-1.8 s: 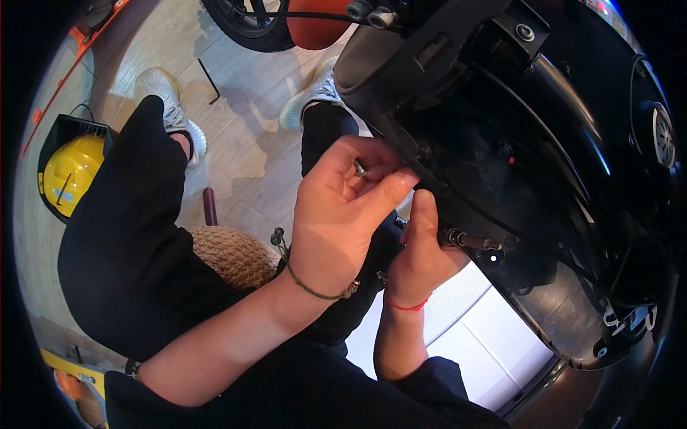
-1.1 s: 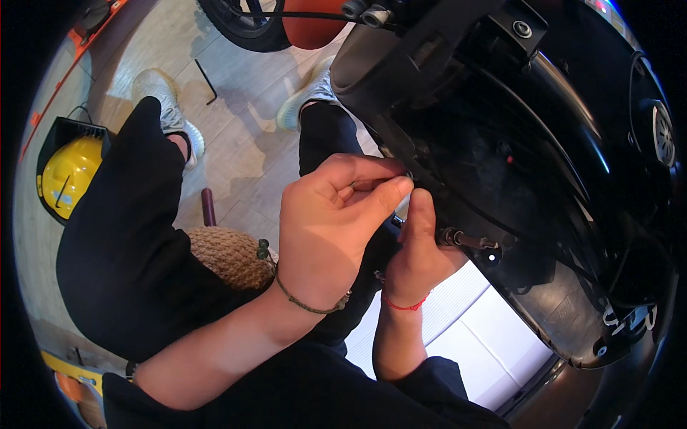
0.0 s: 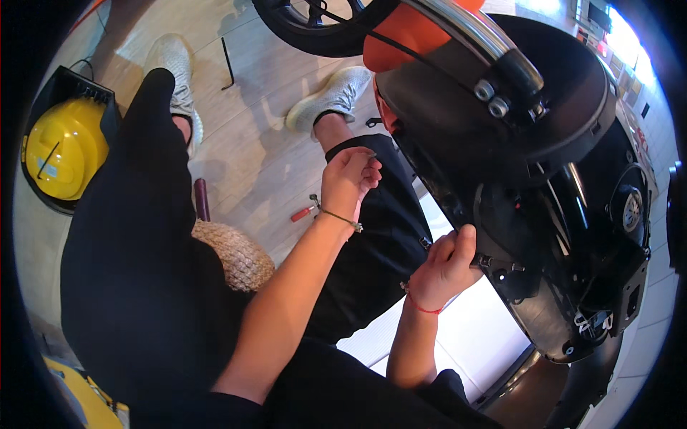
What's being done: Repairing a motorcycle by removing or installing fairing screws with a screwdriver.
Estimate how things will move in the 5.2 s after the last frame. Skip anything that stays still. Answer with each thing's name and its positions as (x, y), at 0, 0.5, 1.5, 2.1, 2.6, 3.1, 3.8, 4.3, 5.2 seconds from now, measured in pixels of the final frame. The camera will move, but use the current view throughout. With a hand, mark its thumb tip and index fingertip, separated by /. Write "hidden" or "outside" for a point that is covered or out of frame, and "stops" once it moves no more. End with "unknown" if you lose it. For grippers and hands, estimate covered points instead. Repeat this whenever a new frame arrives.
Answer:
black L-shaped screwdriver: (474, 260) (468, 265) (412, 174) (425, 178) (422, 176) (428, 186) (424, 181) hidden hidden
small metal screw: (371, 157) (393, 130) (348, 177) (348, 177) (349, 177) (353, 167) (400, 138) (410, 141) (410, 141)
left hand: (365, 154)/(369, 153) (381, 127)/(385, 121) (341, 178)/(344, 169) (341, 179)/(344, 170) (339, 176)/(342, 171) (343, 170)/(346, 161) (394, 146)/(392, 133) (399, 150)/(400, 137) (403, 151)/(401, 140)
right hand: (472, 224)/(451, 257) (491, 242)/(467, 260) (400, 149)/(419, 150) (416, 154)/(428, 149) (414, 152)/(415, 153) (411, 163)/(417, 159) (409, 157)/(417, 149) unknown

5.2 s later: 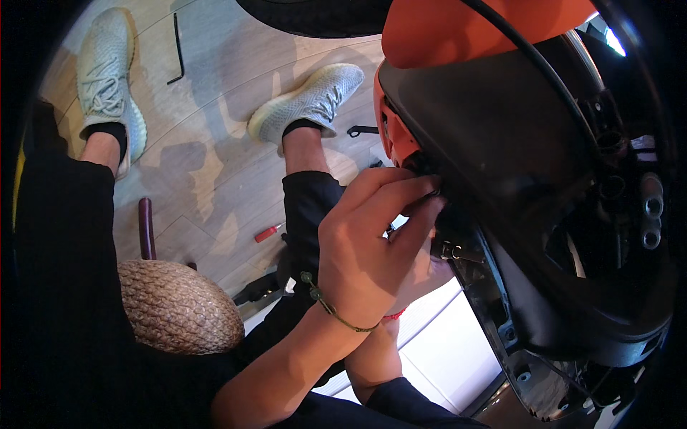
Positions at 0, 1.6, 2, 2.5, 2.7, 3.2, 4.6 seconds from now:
left hand: (422, 207)/(422, 190) (423, 204)/(420, 186) (432, 197)/(419, 187) (428, 203)/(420, 185) (432, 199)/(419, 181) (426, 202)/(419, 186) (431, 196)/(422, 188)

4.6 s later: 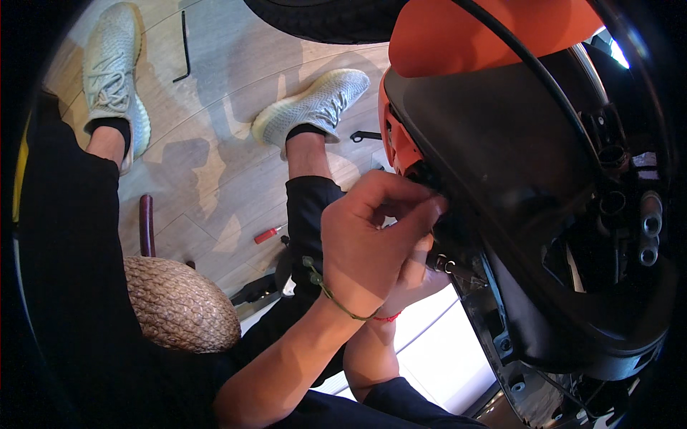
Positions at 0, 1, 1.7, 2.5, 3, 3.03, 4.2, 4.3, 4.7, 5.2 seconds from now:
black L-shaped screwdriver: (435, 260) (435, 259) (434, 260) (435, 259) (435, 259) (435, 259) (329, 268) (315, 254) (286, 193) (339, 151)
left hand: (432, 205)/(423, 197) (435, 201)/(427, 188) (433, 202)/(421, 192) (435, 207)/(425, 193) (436, 206)/(423, 192) (436, 206)/(423, 192) (283, 202)/(304, 197) (253, 184)/(278, 180) (173, 203)/(220, 148) (245, 94)/(275, 115)
right hand: (417, 207)/(418, 195) (418, 202)/(417, 191) (417, 200)/(417, 191) (418, 201)/(417, 193) (420, 200)/(418, 193) (420, 200)/(417, 194) (341, 258)/(340, 229) (329, 242)/(323, 218) (342, 173)/(300, 170) (380, 167)/(350, 137)

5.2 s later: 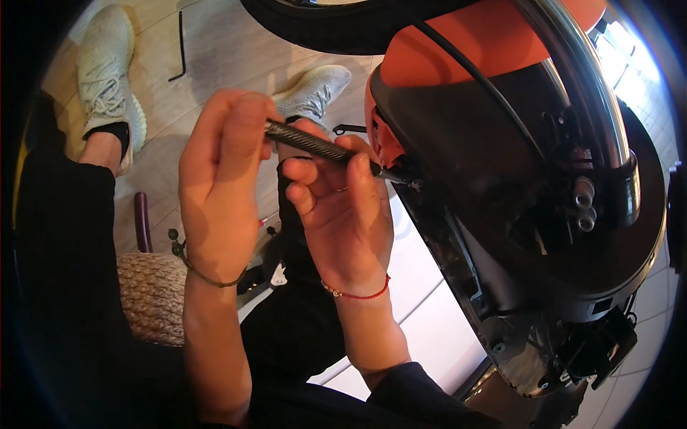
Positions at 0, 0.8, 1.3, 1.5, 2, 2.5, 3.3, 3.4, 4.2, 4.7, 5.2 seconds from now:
black L-shaped screwdriver: (327, 150) (343, 112) (354, 98) (355, 97) (365, 91) (364, 86) (361, 84) (359, 87) (345, 99) (354, 94) (354, 88)
small metal screw: (416, 184) (409, 176) hidden hidden hidden hidden hidden hidden (410, 167) hidden hidden
left hand: (249, 105)/(273, 120) (290, 46)/(324, 69) (313, 33)/(341, 53) (317, 32)/(340, 46) (339, 23)/(326, 36) (330, 32)/(339, 30) (310, 41)/(339, 37) (302, 46)/(334, 38) (304, 55)/(303, 56) (329, 24)/(365, 30) (314, 41)/(328, 40)
right hand: (363, 162)/(337, 136) (385, 130)/(357, 105) (388, 119)/(369, 90) (391, 118)/(368, 88) (396, 116)/(378, 85) (395, 115)/(367, 85) (399, 123)/(381, 92) (399, 124)/(380, 94) (395, 118)/(366, 94) (397, 117)/(369, 89) (395, 111)/(369, 83)

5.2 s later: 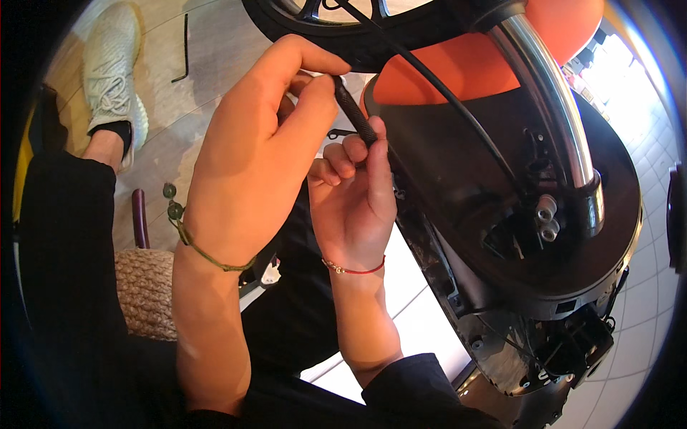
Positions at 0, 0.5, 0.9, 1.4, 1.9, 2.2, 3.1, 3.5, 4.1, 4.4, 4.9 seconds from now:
black L-shaped screwdriver: (361, 124) (367, 125) (357, 131) (350, 137) (357, 133) (353, 132) (344, 134) (350, 136) (344, 144) (366, 135) (362, 135)
left hand: (330, 82)/(342, 78) (314, 91)/(326, 75) (340, 86)/(339, 88) (318, 94)/(325, 86) (348, 111)/(361, 111) (329, 129)/(356, 114) (315, 91)/(282, 129) (343, 106)/(371, 86) (352, 90)/(333, 121) (352, 114)/(367, 119) (301, 114)/(323, 85)
right hand: (395, 145)/(374, 116) (405, 144)/(379, 108) (394, 143)/(373, 117) (393, 143)/(366, 122) (397, 143)/(369, 117) (399, 136)/(355, 133) (372, 138)/(348, 118) (391, 139)/(359, 120) (365, 145)/(349, 127) (397, 144)/(370, 122) (402, 142)/(353, 113)

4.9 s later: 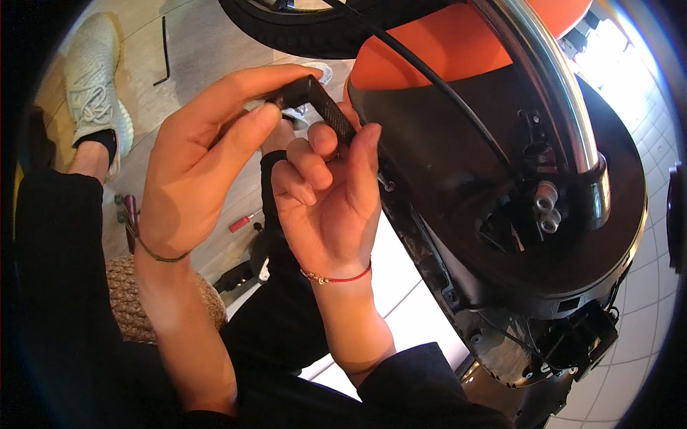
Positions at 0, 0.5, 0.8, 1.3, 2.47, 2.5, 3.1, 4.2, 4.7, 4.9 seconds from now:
black L-shaped screwdriver: (340, 124) (329, 128) (334, 139) (339, 144) (332, 70) (327, 72) (293, 82) (304, 110) (313, 117) (306, 113)
left hand: (271, 107)/(296, 74) (313, 82)/(306, 100) (307, 104)/(330, 88) (301, 129)/(332, 104) (310, 66)/(331, 34) (299, 67)/(315, 42) (322, 36)/(239, 121) (294, 77)/(260, 77) (273, 122)/(334, 89) (325, 78)/(229, 127)
right hand: (386, 130)/(330, 102) (366, 136)/(336, 112) (375, 135)/(343, 126) (382, 134)/(349, 122) (362, 68)/(336, 62) (358, 68)/(333, 61) (326, 74)/(309, 67) (329, 85)/(312, 91) (339, 76)/(310, 85) (333, 81)/(306, 86)

